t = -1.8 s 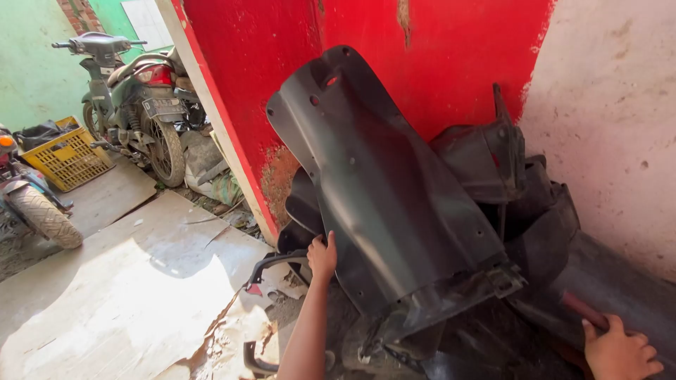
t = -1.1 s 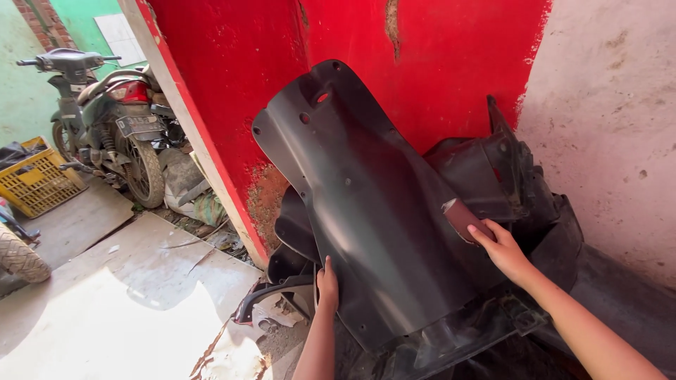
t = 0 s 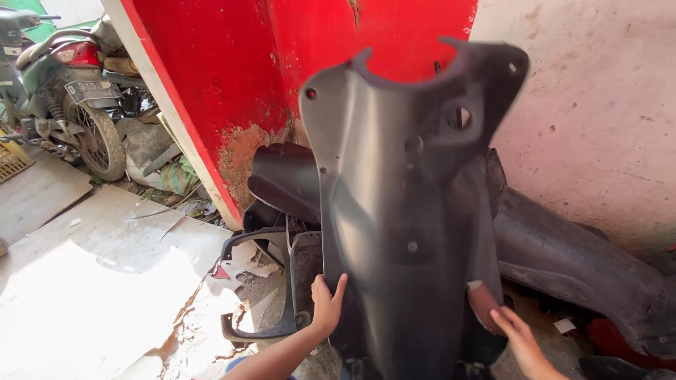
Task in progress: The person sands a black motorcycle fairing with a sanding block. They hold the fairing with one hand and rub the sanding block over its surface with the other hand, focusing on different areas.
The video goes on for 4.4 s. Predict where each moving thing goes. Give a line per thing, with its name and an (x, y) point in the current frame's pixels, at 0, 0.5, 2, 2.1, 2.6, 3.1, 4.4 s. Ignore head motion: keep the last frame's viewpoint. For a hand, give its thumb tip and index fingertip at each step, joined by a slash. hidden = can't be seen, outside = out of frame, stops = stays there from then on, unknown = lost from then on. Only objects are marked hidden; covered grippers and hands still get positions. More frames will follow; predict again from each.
black motorcycle fairing with round hole: (407, 227) (417, 255) (425, 267) (428, 265) (424, 253) (424, 253) (442, 257)
reddish-brown sandpaper: (484, 305) (482, 346) (501, 269) (498, 264) (478, 249) (463, 276) (465, 219)
left hand: (346, 280)/(332, 278) (357, 305)/(331, 303) (399, 209)/(382, 201) (400, 208)/(383, 202) (459, 258)/(447, 238) (444, 273)/(454, 262) (408, 208)/(403, 188)
right hand: (497, 309)/(499, 307) (485, 346)/(487, 341) (507, 264)/(493, 267) (507, 261)/(490, 260) (476, 252)/(480, 234) (499, 275)/(488, 267) (468, 219)/(466, 218)

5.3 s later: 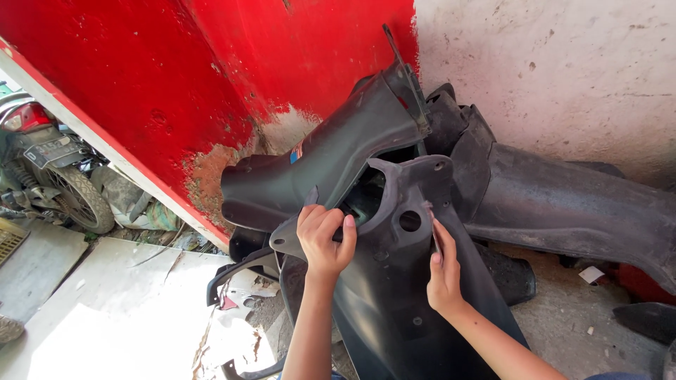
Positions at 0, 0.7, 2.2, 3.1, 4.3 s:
black motorcycle fairing with round hole: (399, 285) (399, 286) (411, 284) (412, 286) (422, 285)
right hand: (436, 257)/(435, 221) (443, 245)/(431, 211) (442, 222)/(422, 207) (443, 232)/(430, 199) (437, 226)/(425, 217)

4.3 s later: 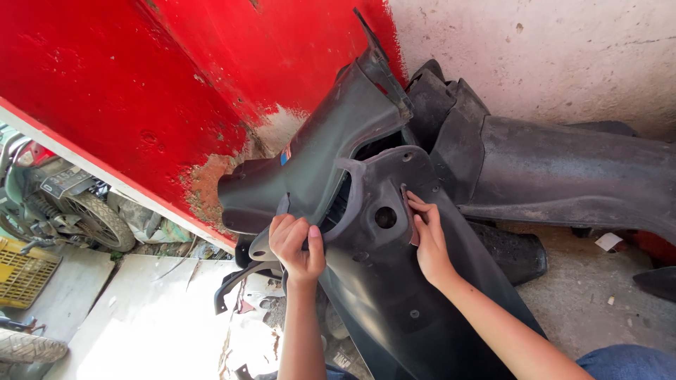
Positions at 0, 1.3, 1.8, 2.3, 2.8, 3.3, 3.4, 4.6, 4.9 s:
right hand: (419, 214)/(408, 205) (430, 236)/(408, 201) (425, 246)/(406, 203) (407, 256)/(405, 208) (417, 219)/(404, 188) (421, 210)/(406, 188) (419, 211)/(401, 188) (418, 211)/(404, 194) (417, 215)/(406, 196)

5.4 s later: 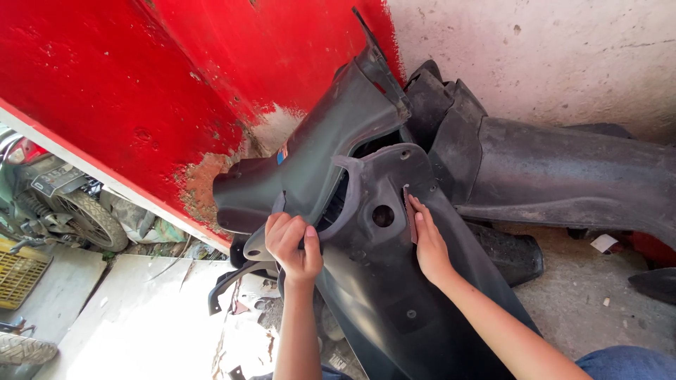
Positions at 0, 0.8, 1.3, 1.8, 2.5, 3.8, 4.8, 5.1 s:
black motorcycle fairing with round hole: (397, 279) (397, 277) (404, 277) (404, 277) (401, 279) (393, 280) (386, 283) (384, 283)
reddish-brown sandpaper: (410, 216) (408, 224) (409, 215) (410, 214) (406, 216) (389, 212) (392, 225) (385, 228)
right hand: (420, 214)/(411, 196) (383, 257)/(412, 194) (414, 223)/(413, 196) (417, 218)/(423, 196) (415, 224)/(407, 199) (390, 242)/(378, 206) (392, 242)/(376, 208) (377, 252)/(371, 214)

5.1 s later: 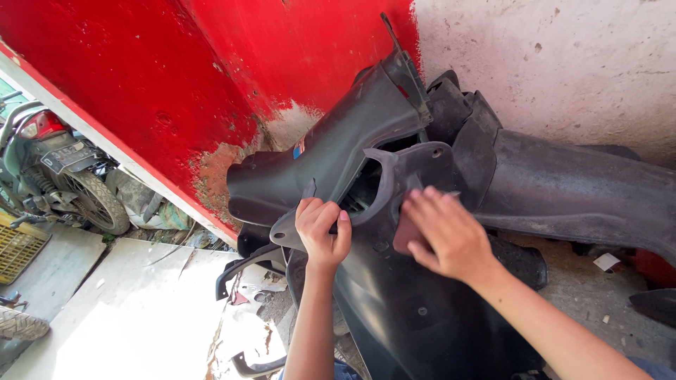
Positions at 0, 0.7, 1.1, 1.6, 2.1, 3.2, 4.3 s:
black motorcycle fairing with round hole: (413, 277) (415, 276) (417, 277) (419, 274) (419, 276) (420, 276) (434, 276)
reddish-brown sandpaper: (416, 224) (425, 212) (425, 204) (417, 234) (423, 244) (424, 238) (438, 233)
left hand: (345, 212)/(337, 222) (344, 213)/(336, 223) (344, 213)/(334, 224) (345, 210)/(335, 222) (347, 213)/(338, 222) (345, 213)/(335, 224) (329, 222)/(320, 230)
right hand: (406, 247)/(404, 209) (407, 236)/(408, 200) (421, 220)/(424, 184) (411, 249)/(425, 218) (415, 252)/(439, 212) (418, 247)/(438, 210) (423, 253)/(436, 218)

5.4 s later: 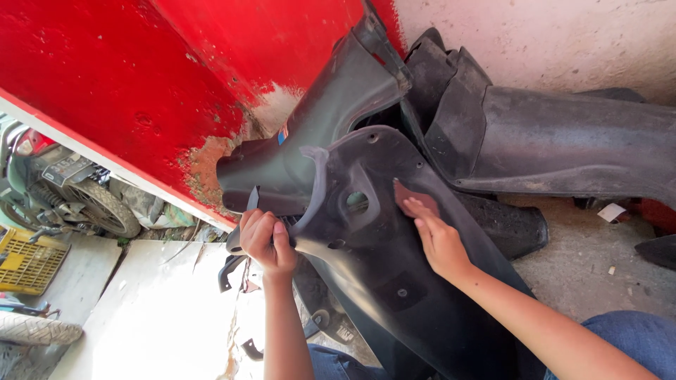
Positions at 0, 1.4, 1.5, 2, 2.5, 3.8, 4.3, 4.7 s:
reddish-brown sandpaper: (414, 202) (414, 200) (401, 205) (405, 203) (424, 203) (421, 199) (407, 201) (416, 222)
right hand: (416, 221)/(407, 202) (429, 216)/(412, 193) (417, 228)/(400, 198) (422, 226)/(402, 197) (429, 225)/(416, 196) (437, 219)/(418, 192) (426, 223)/(402, 195) (428, 245)/(407, 216)

